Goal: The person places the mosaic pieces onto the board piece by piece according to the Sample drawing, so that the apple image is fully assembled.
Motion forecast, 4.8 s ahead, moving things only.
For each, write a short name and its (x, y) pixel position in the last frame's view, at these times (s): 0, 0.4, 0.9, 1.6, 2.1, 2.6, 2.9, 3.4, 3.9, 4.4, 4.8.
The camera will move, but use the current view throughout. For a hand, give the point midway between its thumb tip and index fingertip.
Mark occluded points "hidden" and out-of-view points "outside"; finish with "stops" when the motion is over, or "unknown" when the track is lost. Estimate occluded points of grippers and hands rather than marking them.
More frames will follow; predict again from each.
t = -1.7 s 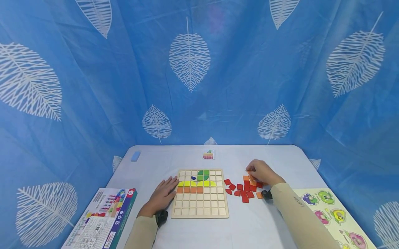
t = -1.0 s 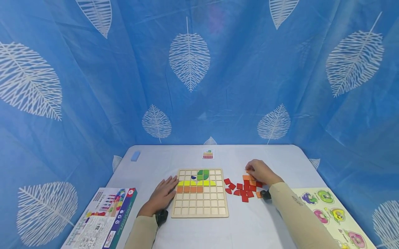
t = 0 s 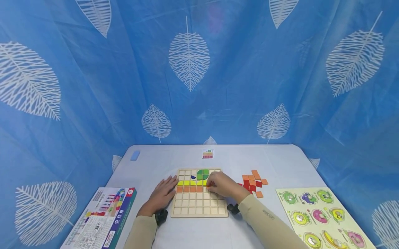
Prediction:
orange square tile: (245, 177) (245, 177) (245, 177) (245, 177) (245, 177) (245, 177) (244, 177) (237, 174) (223, 181) (214, 188) (212, 189)
right hand: (209, 190) (205, 192) (205, 192) (236, 171) (245, 179) (246, 179) (245, 178) (238, 177) (223, 183) (215, 190) (214, 192)

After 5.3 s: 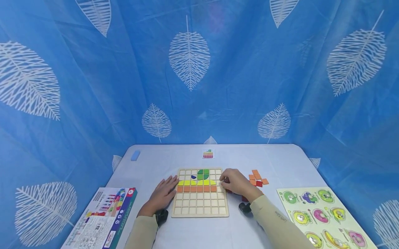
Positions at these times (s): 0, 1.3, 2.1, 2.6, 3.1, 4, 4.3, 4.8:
orange square tile: (255, 172) (253, 173) (232, 172) (202, 185) (183, 196) (179, 196) stops
right hand: (222, 184) (254, 175) (231, 174) (200, 189) (183, 199) (179, 199) (190, 190) (227, 178)

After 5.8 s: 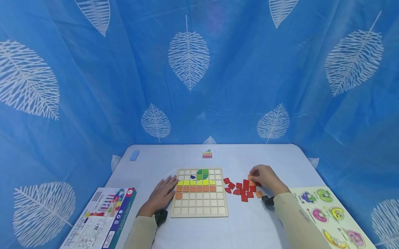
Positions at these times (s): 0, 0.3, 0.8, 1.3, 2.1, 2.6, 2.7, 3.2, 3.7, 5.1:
orange square tile: (251, 176) (250, 176) (248, 175) (225, 180) (187, 196) stops
right hand: (252, 179) (251, 179) (249, 178) (225, 182) (187, 198) (185, 199) (185, 199) (195, 190) (232, 179) (251, 180)

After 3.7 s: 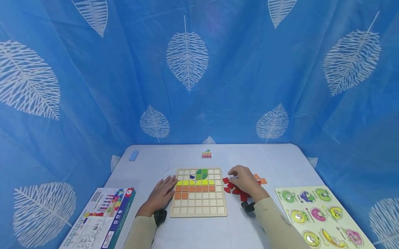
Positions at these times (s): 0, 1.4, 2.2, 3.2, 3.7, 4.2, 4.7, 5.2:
orange square tile: (256, 176) (251, 176) (225, 180) (191, 195) stops
right hand: (231, 178) (250, 179) (226, 182) (193, 199) (192, 199) (204, 188) (238, 183) (251, 187)

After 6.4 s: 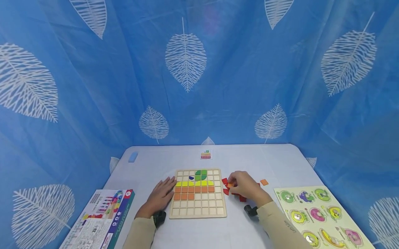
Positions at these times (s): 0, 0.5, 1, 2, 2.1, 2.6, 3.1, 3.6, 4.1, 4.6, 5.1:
orange square tile: (231, 185) (200, 196) stops
orange square tile: (264, 182) (264, 182) (264, 182) hidden hidden (262, 179) (256, 177) (237, 181) (211, 193) (204, 196) (204, 196)
right hand: (230, 188) (200, 200) (197, 200) (256, 182) (259, 184) (264, 184) (256, 182) (236, 183) (209, 196) (202, 200) (203, 199)

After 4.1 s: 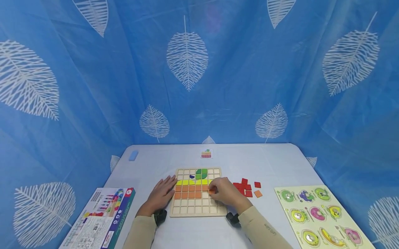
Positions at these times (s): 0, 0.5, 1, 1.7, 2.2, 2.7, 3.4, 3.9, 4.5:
orange square tile: (258, 194) (258, 194) (258, 194) hidden hidden (255, 192) (231, 190) (213, 195) (211, 195)
right hand: (210, 195) (203, 199) (204, 198) (243, 186) (255, 195) (254, 195) (230, 192) (211, 199) (210, 199)

